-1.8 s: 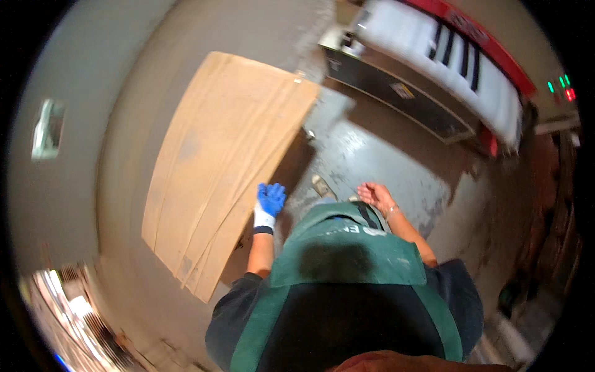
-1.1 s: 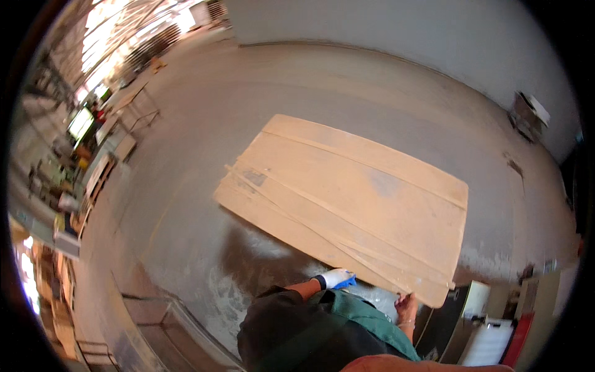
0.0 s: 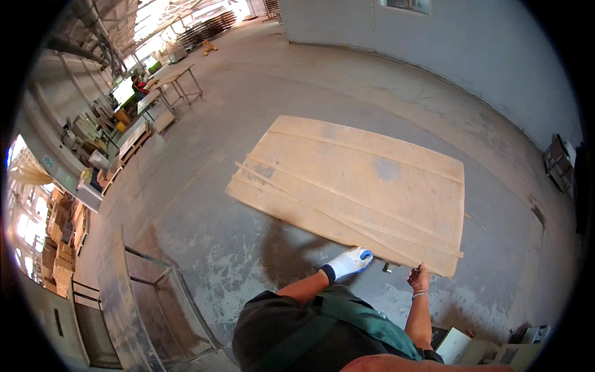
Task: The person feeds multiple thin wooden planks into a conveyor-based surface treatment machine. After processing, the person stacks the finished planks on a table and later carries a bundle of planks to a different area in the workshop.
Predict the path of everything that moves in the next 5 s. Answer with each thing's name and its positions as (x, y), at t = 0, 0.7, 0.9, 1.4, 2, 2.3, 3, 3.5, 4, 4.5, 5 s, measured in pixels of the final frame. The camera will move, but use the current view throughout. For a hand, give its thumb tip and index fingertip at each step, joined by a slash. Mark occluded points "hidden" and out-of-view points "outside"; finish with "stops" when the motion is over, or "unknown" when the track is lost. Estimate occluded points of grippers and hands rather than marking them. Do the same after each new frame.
wheeled table with a wooden top: (358, 186) (357, 200) (375, 198) (394, 191) (420, 180) (424, 170) (446, 159) (479, 165) (513, 173) (520, 182) (538, 194)
thin wooden strip: (333, 219) hidden hidden hidden hidden hidden (432, 208) (463, 200) (501, 201) (505, 210) (538, 203)
thin wooden strip: (351, 207) (351, 207) (351, 207) (351, 207) (351, 207) (351, 207) (351, 207) (351, 207) (351, 207) (514, 201) (541, 200)
left hand: (370, 260)/(368, 257) (376, 267)/(381, 257) (376, 264)/(381, 254) (390, 245)/(391, 236) (413, 229)/(410, 213) (429, 221)/(427, 205) (462, 208)/(457, 195) (490, 211)/(486, 199) (517, 211)/(513, 204) (505, 213)/(501, 212) (537, 227)/(537, 215)
right hand: (424, 262)/(416, 267) (409, 263)/(406, 266) (408, 259)/(404, 262) (415, 245)/(412, 249) (455, 238)/(451, 244) (455, 217)/(450, 224) (475, 197)/(470, 198) (501, 204)/(495, 207) (524, 209)/(520, 215) (539, 220)/(537, 221) (545, 225)/(544, 226)

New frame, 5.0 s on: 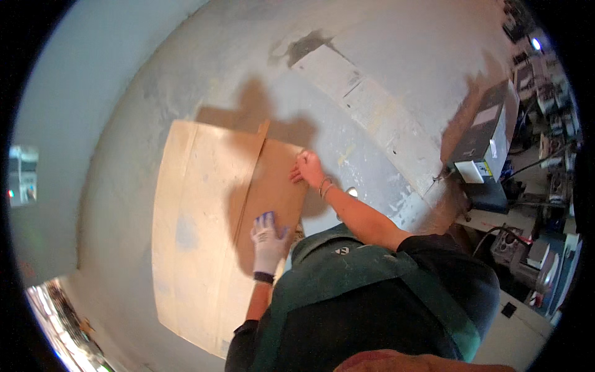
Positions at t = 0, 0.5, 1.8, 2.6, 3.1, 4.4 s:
wheeled table with a wooden top: (223, 228) (249, 182) (375, 27) (428, 3) outside outside
thin wooden strip: (240, 237) (313, 72) stops
thin wooden strip: (236, 235) (312, 69) stops
left hand: (285, 232)/(265, 216) (332, 168)/(314, 145) (427, 61)/(417, 45) (449, 32)/(443, 19) (461, 22)/(459, 13) (481, 13)/(478, 7)
right hand: (297, 156)/(296, 162) (324, 126)/(321, 132) (417, 44)/(415, 46) (455, 35)/(455, 37) (483, 83)/(483, 84) (494, 68)/(493, 69)

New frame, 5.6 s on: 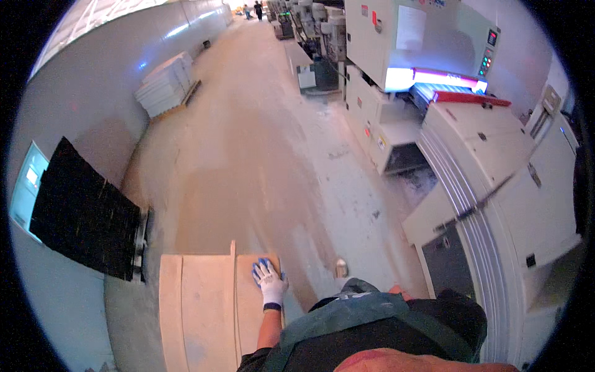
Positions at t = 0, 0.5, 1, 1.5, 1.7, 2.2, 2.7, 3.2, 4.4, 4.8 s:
wheeled table with a wooden top: (218, 330) (216, 248) (216, 170) (220, 123) (221, 110) (218, 84) (222, 69) (223, 61) (225, 47) (225, 43)
left hand: (283, 274)/(264, 261) (276, 194)/(261, 182) (270, 139)/(260, 132) (263, 106)/(255, 102) (259, 98)/(251, 94) (251, 77)/(245, 76) (247, 65)/(242, 64) (245, 56)/(241, 55) (240, 44)/(237, 44) (240, 42)/(237, 42)
right hand: (385, 297)/(384, 296) (342, 198)/(342, 200) (348, 174)/(350, 176) (326, 126)/(327, 128) (307, 104)/(307, 106) (299, 95)/(300, 96) (292, 83)/(292, 84) (276, 63)/(277, 65) (263, 46)/(263, 47) (269, 46)/(269, 47)

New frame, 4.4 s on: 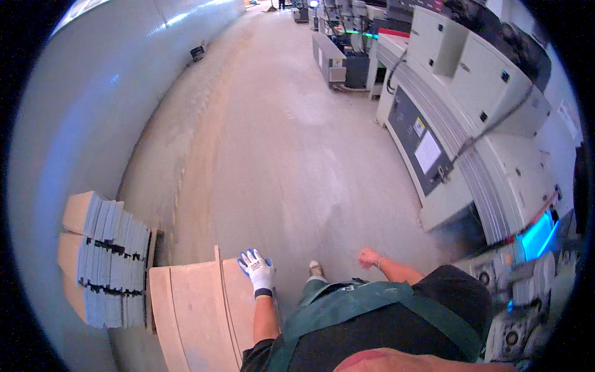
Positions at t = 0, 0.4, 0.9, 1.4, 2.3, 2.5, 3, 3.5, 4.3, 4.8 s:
wheeled table with a wooden top: (209, 330) (199, 254) (199, 169) (208, 113) (223, 66) (226, 61) (231, 49) (235, 42) (239, 32) (243, 27)
left hand: (268, 261)/(252, 250) (259, 191)/(247, 184) (251, 130)/(244, 127) (250, 93)/(244, 92) (250, 64)/(242, 62) (251, 59)/(244, 57) (252, 49)/(246, 48) (254, 43)/(248, 41) (255, 34)/(251, 32) (258, 28)/(255, 27)
right hand: (357, 258)/(356, 261) (367, 230)/(367, 230) (333, 143)/(334, 146) (311, 107)/(312, 108) (292, 66)/(292, 67) (297, 67)/(298, 68) (296, 63)/(297, 63) (287, 50)/(288, 51) (289, 39)/(289, 40) (283, 31)/(283, 31)

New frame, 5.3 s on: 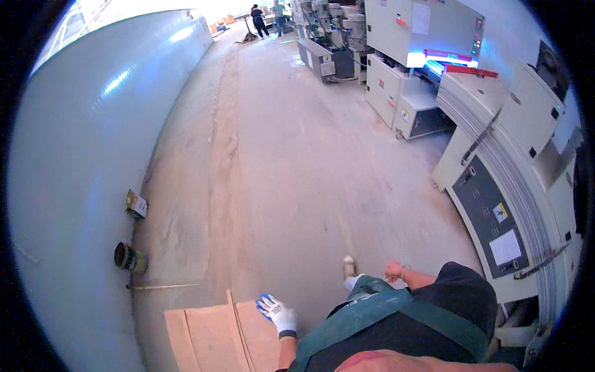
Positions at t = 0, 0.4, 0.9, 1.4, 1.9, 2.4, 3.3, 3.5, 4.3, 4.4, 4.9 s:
wheeled table with a wooden top: (223, 352) (211, 273) (211, 191) (214, 139) (222, 110) (224, 90) (233, 67) (234, 66) (241, 53) (242, 51) (247, 46)
left hand: (286, 307)/(268, 295) (268, 229)/(255, 218) (263, 171)/(244, 167) (256, 130)/(242, 126) (257, 106)/(245, 105) (252, 90)/(242, 86) (254, 68)/(248, 67) (258, 64)/(253, 66) (261, 53)/(260, 55) (262, 51)/(261, 53) (267, 45)/(266, 46)
right hand: (384, 275)/(385, 277) (357, 211)/(358, 213) (334, 164)/(336, 166) (321, 126)/(323, 127) (300, 97)/(301, 99) (300, 84)/(300, 85) (290, 64)/(290, 64) (286, 60)/(286, 61) (289, 50)/(289, 50) (288, 49)/(288, 49) (281, 44)/(282, 45)

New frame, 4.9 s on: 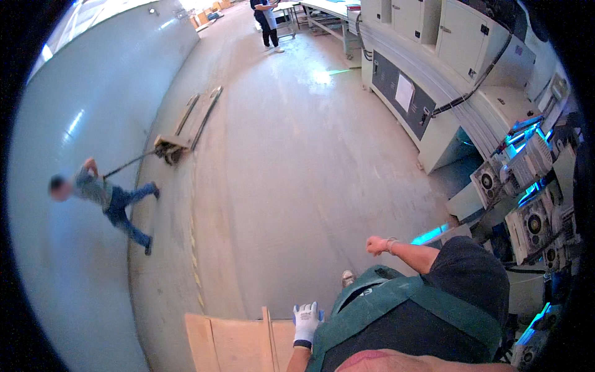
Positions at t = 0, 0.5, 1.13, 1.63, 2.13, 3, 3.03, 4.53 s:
wheeled table with a wooden top: (244, 356) (237, 277) (230, 173) (239, 127) (255, 95) (277, 60) (277, 59) (257, 33)
left hand: (322, 311)/(314, 302) (314, 224)/(307, 218) (296, 140)/(291, 140) (293, 107)/(289, 108) (303, 84)/(299, 85) (319, 56)/(315, 57) (318, 55)/(315, 57) (276, 31)/(274, 32)
right hand: (368, 250)/(370, 252) (386, 210)/(386, 213) (354, 147)/(354, 150) (359, 119)/(359, 122) (360, 98)/(360, 100) (340, 59)/(340, 60) (339, 58)/(339, 60) (310, 40)/(309, 41)

